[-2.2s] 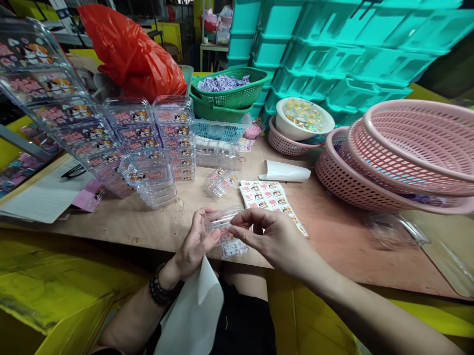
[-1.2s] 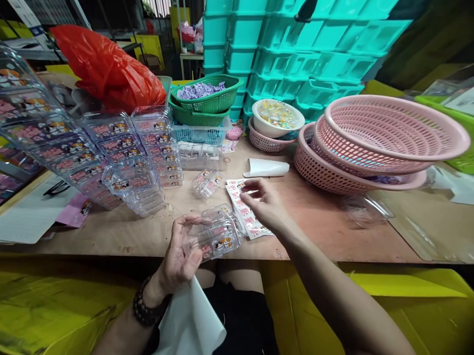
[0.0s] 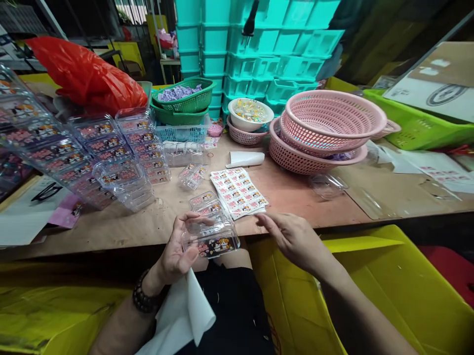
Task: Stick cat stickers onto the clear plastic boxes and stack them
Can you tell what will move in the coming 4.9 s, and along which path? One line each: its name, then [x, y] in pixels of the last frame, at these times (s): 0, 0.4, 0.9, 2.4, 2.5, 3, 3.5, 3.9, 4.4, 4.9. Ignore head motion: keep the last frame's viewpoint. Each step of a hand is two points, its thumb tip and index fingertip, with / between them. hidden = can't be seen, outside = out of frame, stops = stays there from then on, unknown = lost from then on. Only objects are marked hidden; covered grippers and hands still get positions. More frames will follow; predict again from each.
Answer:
clear plastic box with cat sticker: [213, 238] [214, 235] [215, 232] [201, 223] [186, 176] [113, 137] [84, 164] [92, 158] [105, 169] [136, 175]
short stack of stickered clear boxes: [126, 184] [126, 184] [126, 184] [126, 184] [126, 184] [126, 184] [126, 184] [126, 184] [127, 189] [142, 189]
white sticker backing sheet: [181, 316] [178, 309] [180, 307] [173, 296] [158, 289] [125, 270] [126, 259] [116, 260] [137, 248] [144, 239]
single cat sticker: hidden hidden hidden hidden hidden [104, 245] [105, 234] [89, 226] hidden hidden
left hand: [199, 247]/[199, 218] [197, 232]/[202, 221] [196, 228]/[203, 222] [181, 242]/[181, 207] [158, 227]/[164, 205] [100, 212]/[97, 197] [98, 204]/[113, 184] [65, 192]/[97, 180] [138, 198]/[122, 190] [137, 200]/[128, 190]
right hand: [255, 224]/[242, 217] [249, 219]/[246, 217] [238, 216]/[227, 212] [209, 229]/[205, 202] [192, 192]/[195, 165] [104, 117]/[115, 130] [70, 160]/[108, 148] [110, 158]/[109, 164] [111, 162]/[117, 157] unknown

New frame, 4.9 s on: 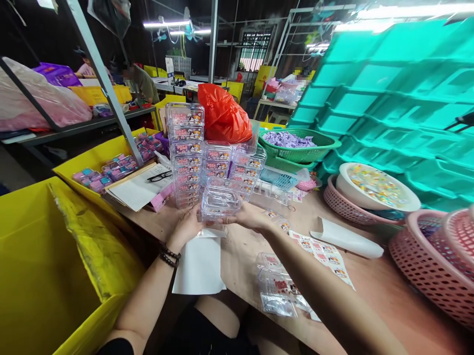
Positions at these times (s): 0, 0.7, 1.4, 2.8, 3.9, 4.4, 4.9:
clear plastic box with cat sticker: [221, 198] [202, 188] [196, 187] [189, 194] stops
short stack of stickered clear boxes: [218, 212] [197, 207] [194, 207] [187, 211] stops
white sticker backing sheet: [200, 262] [181, 264] [186, 260] [185, 259] [199, 321] [204, 263] hidden
clear plastic box with cat sticker: [271, 226] [271, 226] [271, 226] [271, 226] [271, 220] [215, 218] [215, 218]
left hand: [210, 221]/[206, 206] [197, 222]/[193, 208] [193, 219]/[188, 206] [188, 220]/[178, 210] [223, 255]/[219, 241] [217, 221]/[228, 238] unknown

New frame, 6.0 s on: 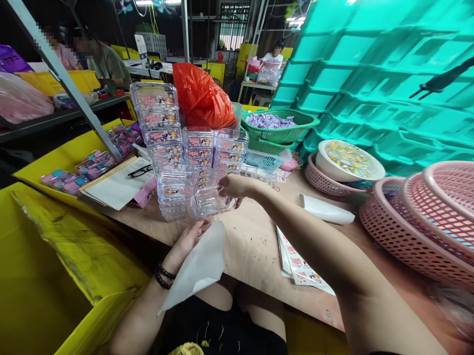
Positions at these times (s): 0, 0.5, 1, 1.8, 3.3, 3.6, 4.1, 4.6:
white sticker backing sheet: [197, 266] [210, 277] [223, 272] hidden [227, 259] [229, 259] [232, 264] [235, 253]
single cat sticker: hidden [199, 245] [206, 241] hidden [208, 236] [209, 236] [209, 238] [210, 231]
left hand: [206, 219]/[210, 225] [206, 223]/[200, 223] [210, 219]/[197, 209] unknown
right hand: [216, 199]/[215, 193] [222, 200]/[211, 186] [222, 197]/[214, 195] [238, 195]/[224, 185] [218, 215]/[213, 203] [218, 217]/[212, 202] [220, 209]/[219, 175] [220, 202]/[218, 177]

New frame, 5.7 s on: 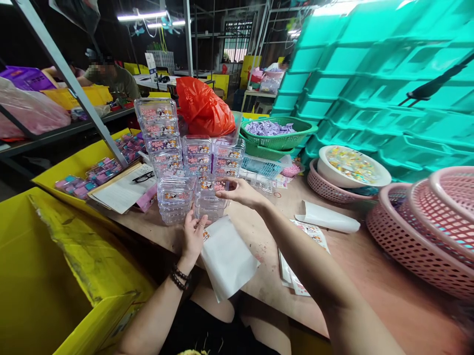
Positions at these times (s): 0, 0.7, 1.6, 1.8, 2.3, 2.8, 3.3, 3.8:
white sticker backing sheet: [227, 257] [223, 260] [221, 253] [222, 253] [222, 262] [200, 257] [197, 251] [228, 309]
clear plastic box with cat sticker: [212, 213] [212, 213] [212, 213] [212, 213] [212, 213] [211, 210] [205, 206] [203, 209]
single cat sticker: [205, 235] hidden hidden hidden [206, 239] [179, 237] [176, 235] [216, 263]
left hand: [205, 213]/[196, 206] [218, 217]/[207, 200] [213, 214]/[205, 198] [212, 215]/[204, 201] [206, 220]/[195, 218] [178, 217]/[160, 209] [174, 216]/[158, 210] [223, 249]/[216, 234]
right hand: [214, 193]/[216, 182] [218, 192]/[224, 190] [220, 188]/[224, 188] [218, 190]/[221, 193] [217, 202]/[217, 190] [214, 221]/[215, 205] [207, 215]/[212, 199] [228, 258]/[233, 252]

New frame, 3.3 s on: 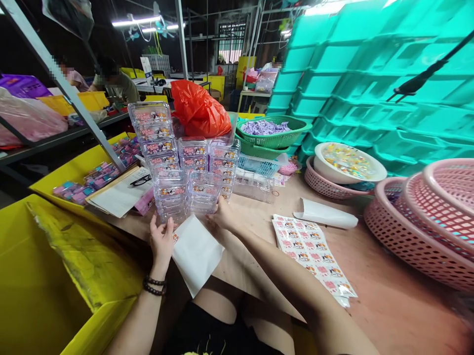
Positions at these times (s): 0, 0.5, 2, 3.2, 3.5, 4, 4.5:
white sticker backing sheet: [196, 252] [227, 310] hidden [262, 314] [265, 336] [280, 330] [369, 246]
row of plain clear boxes: [253, 186] [253, 186] hidden [256, 225] stops
single cat sticker: [176, 238] [215, 264] hidden [275, 289] [271, 288] hidden hidden
left hand: [172, 218]/[156, 213] [222, 249]/[215, 235] unknown
right hand: [206, 216]/[210, 200] [226, 259]/[231, 252] [295, 231]/[277, 227] [274, 300]/[275, 288] [272, 289]/[272, 292] [292, 299]/[282, 301] unknown

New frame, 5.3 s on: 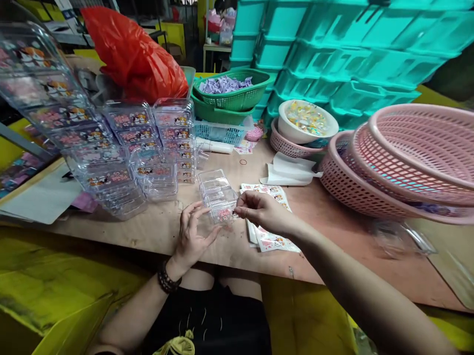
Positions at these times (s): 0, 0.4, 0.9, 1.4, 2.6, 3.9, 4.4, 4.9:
row of plain clear boxes: [217, 191] [215, 191] [216, 190] [216, 190] [218, 191] [199, 189] stops
clear plastic box with cat sticker: [224, 210] [222, 208] [222, 208] [223, 209] [224, 208] [189, 207] [154, 151] [153, 152]
left hand: [218, 224]/[209, 209] [216, 223]/[206, 207] [216, 223]/[207, 209] [217, 223]/[208, 210] [214, 221]/[220, 215] [193, 231]/[159, 188] [149, 214]/[151, 206] [189, 219]/[194, 216]
right hand: [227, 210]/[239, 210] [231, 208]/[238, 209] [231, 208]/[237, 209] [232, 207]/[237, 208] [235, 205]/[242, 195] [208, 220]/[200, 214] [158, 154]/[165, 163] unknown

